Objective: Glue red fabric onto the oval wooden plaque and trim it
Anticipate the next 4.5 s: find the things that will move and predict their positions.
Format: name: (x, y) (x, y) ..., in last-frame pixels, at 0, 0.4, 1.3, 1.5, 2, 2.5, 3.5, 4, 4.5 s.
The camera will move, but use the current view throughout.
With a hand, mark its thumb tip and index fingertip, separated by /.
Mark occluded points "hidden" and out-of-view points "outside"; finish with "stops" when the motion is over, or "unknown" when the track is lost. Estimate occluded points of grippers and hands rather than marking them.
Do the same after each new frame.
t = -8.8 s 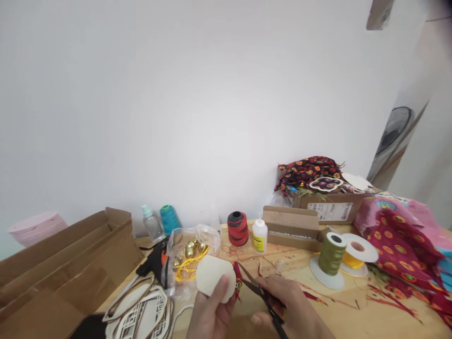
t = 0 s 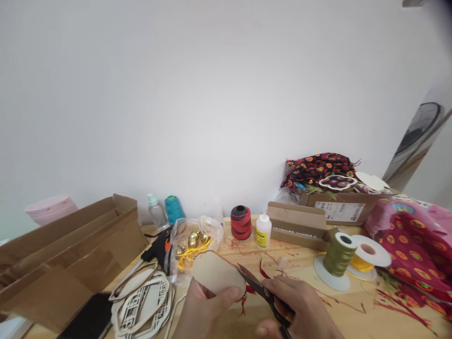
black-handled scissors: (270, 298) (269, 299) (274, 280) (278, 285) (288, 285) (280, 289) (284, 288) (281, 289) (285, 291)
oval wooden plaque with red fabric: (218, 276) (219, 276) (213, 265) (223, 275) (244, 287) (231, 280) (247, 307) (238, 297) (243, 298)
left hand: (243, 284)/(232, 249) (244, 288)/(236, 251) (222, 266)/(217, 251) (237, 272)/(234, 258) (241, 273)/(241, 262) (235, 273)/(234, 265) (256, 285)/(254, 276) (246, 279)/(241, 273) (250, 280)/(246, 277)
right hand: (256, 334)/(263, 305) (256, 323)/(266, 308) (276, 280)/(258, 291) (259, 305)/(259, 277) (265, 291)/(264, 273) (262, 293)/(257, 277) (262, 286)/(258, 267) (282, 286)/(273, 277) (288, 288)/(276, 281)

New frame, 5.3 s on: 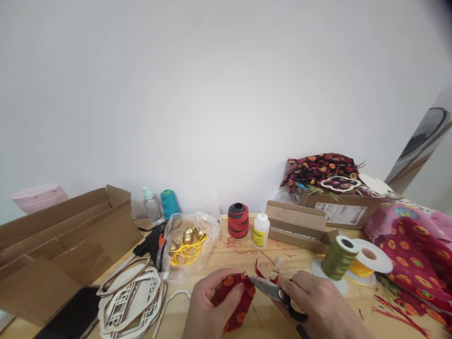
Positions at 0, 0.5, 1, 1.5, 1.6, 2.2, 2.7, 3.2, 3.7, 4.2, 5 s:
black-handled scissors: (281, 295) (282, 287) (303, 291) (296, 291) (293, 290) (280, 297) (280, 297) (296, 285) (294, 291) (289, 294) (288, 285)
oval wooden plaque with red fabric: (236, 300) (233, 298) (242, 300) (241, 301) (241, 295) (237, 306) (237, 307) (235, 281) (252, 315) (266, 329) (280, 330)
left hand: (246, 282)/(243, 277) (239, 276)/(237, 270) (254, 295)/(256, 294) (247, 287)/(241, 280) (247, 285)/(240, 279) (247, 282)/(240, 276) (246, 282)/(241, 276) (236, 291)/(246, 289) (255, 294)/(250, 281) (244, 281)/(253, 268) outside/(276, 283)
right hand: (285, 290)/(279, 293) (282, 292)/(280, 290) (283, 290)/(278, 277) (303, 319)/(276, 269) (287, 317)/(273, 273) (281, 299)/(270, 282) (281, 301)/(275, 295) (282, 284)/(283, 280) (276, 305)/(269, 282) (277, 317)/(265, 295) (278, 299)/(267, 279)

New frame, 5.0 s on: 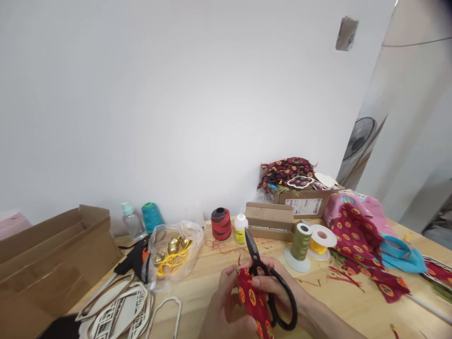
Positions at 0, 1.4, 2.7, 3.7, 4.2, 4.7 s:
black-handled scissors: (261, 268) (259, 286) (264, 271) (262, 275) (261, 273) (266, 275)
oval wooden plaque with red fabric: (254, 303) (245, 313) (236, 309) (235, 315) (232, 316) (236, 317)
left hand: (251, 319)/(251, 269) (241, 290)/(238, 272) (233, 278)/(229, 284) (233, 278)/(226, 282) (231, 277)/(224, 276) (234, 279)/(231, 279)
right hand: (252, 280)/(245, 269) (246, 298)/(242, 278) (271, 273)/(253, 259) (273, 274)/(259, 267) (274, 274)/(259, 266) (278, 275)/(264, 268)

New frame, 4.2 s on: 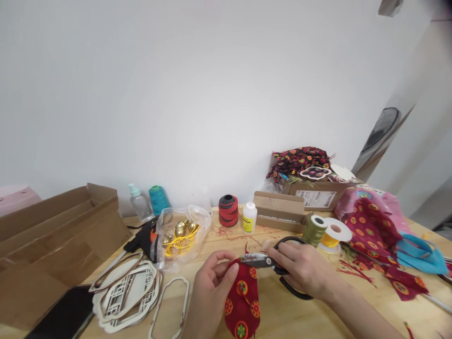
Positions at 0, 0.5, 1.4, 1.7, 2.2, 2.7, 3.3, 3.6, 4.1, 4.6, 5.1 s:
black-handled scissors: (270, 261) (275, 263) (273, 263) (273, 264) (284, 263) (269, 266) (279, 270) (278, 270) (286, 264) (272, 266) (274, 270)
oval wooden plaque with red fabric: (242, 300) (245, 301) (246, 302) (246, 304) (246, 299) (253, 305) (270, 313) (267, 310) (250, 293) (244, 299) (245, 279)
left hand: (240, 263)/(233, 261) (244, 265)/(240, 265) (243, 265)/(240, 268) (244, 266)/(240, 269) (244, 266)/(239, 262) (239, 262)/(233, 265) (248, 271)/(251, 275) (247, 277)/(263, 270) (255, 274)/(256, 264) (246, 270)/(249, 262) (248, 269)/(252, 259)
right hand: (283, 263)/(268, 254) (289, 264)/(274, 256) (285, 262)/(273, 257) (283, 260)/(273, 257) (278, 268)/(277, 267) (254, 287)/(252, 266) (268, 295)/(259, 270) (268, 293)/(259, 269) (275, 274)/(266, 245) (280, 268)/(265, 257) (258, 279)/(252, 261)

